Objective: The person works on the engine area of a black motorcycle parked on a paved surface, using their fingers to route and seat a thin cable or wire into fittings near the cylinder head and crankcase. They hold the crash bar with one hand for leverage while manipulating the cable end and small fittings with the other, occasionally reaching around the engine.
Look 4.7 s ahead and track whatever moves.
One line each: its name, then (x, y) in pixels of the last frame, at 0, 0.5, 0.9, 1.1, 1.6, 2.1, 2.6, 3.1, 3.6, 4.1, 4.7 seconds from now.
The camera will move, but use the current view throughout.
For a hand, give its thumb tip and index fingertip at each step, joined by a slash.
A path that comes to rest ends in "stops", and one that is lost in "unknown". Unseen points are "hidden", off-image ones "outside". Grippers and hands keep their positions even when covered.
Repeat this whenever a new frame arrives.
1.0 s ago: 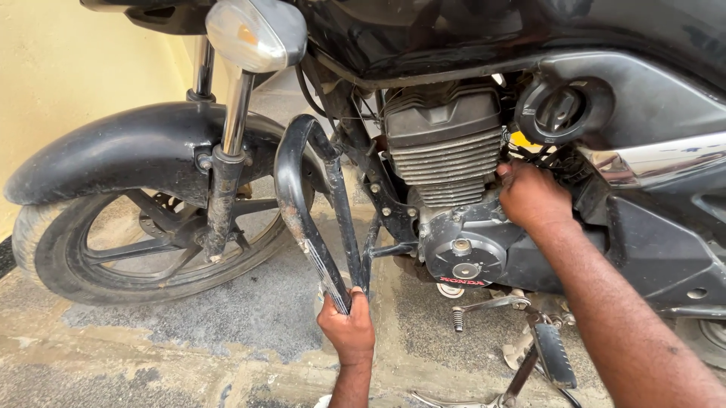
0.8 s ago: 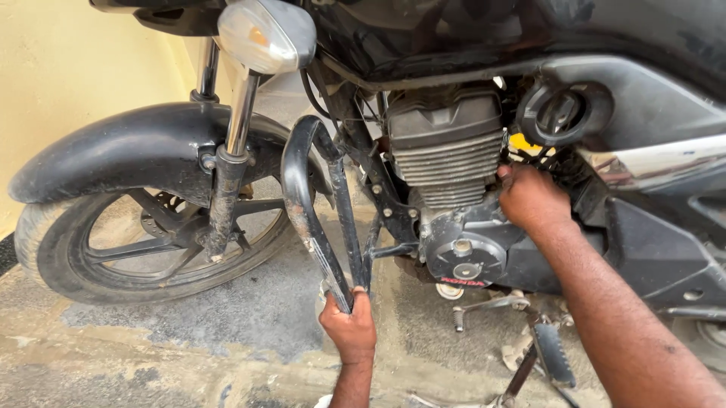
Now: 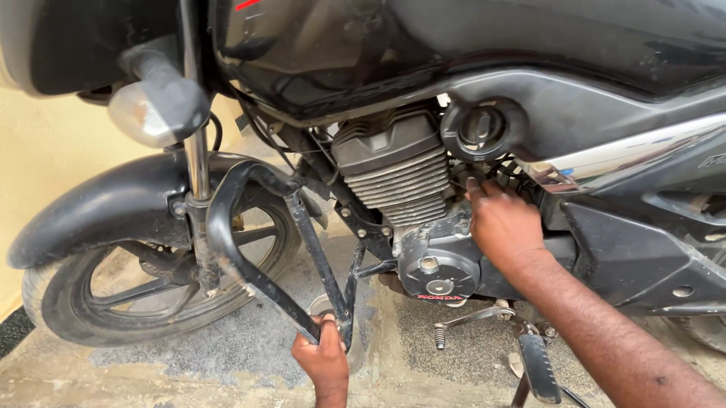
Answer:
thin black cable: (462, 187) (473, 188) (478, 192) (470, 192) (461, 192) (462, 185) (462, 177) (456, 195) (455, 193) hidden hidden
right hand: (474, 200)/(472, 184) (486, 206)/(486, 198) (484, 206)/(488, 197) (478, 203)/(482, 199) (465, 197)/(473, 201) (455, 180)/(473, 197) (464, 166)/(471, 183) (462, 181)/(466, 194) (462, 175)/(461, 192) (449, 168)/(463, 191) (462, 128)/(467, 138)

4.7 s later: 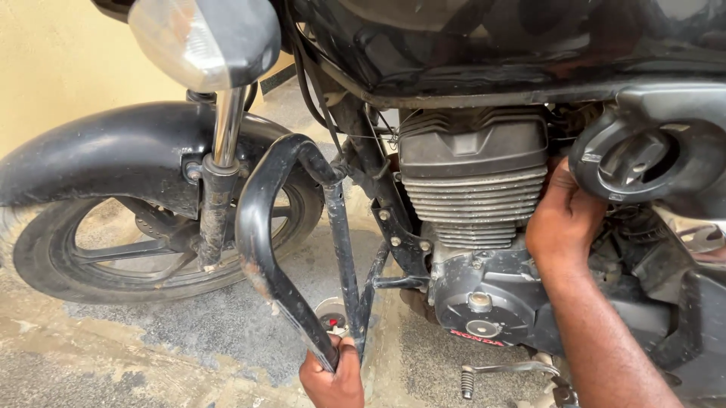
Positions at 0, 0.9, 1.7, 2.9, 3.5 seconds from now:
left hand: (346, 342)/(341, 347) (343, 343)/(340, 343) (344, 342)/(343, 346) (341, 344)/(344, 353) (461, 373)/(431, 349)
right hand: (567, 158)/(559, 167) (539, 187)/(546, 184) (571, 241)/(579, 256) (551, 273)/(564, 259) (543, 284)/(558, 259)

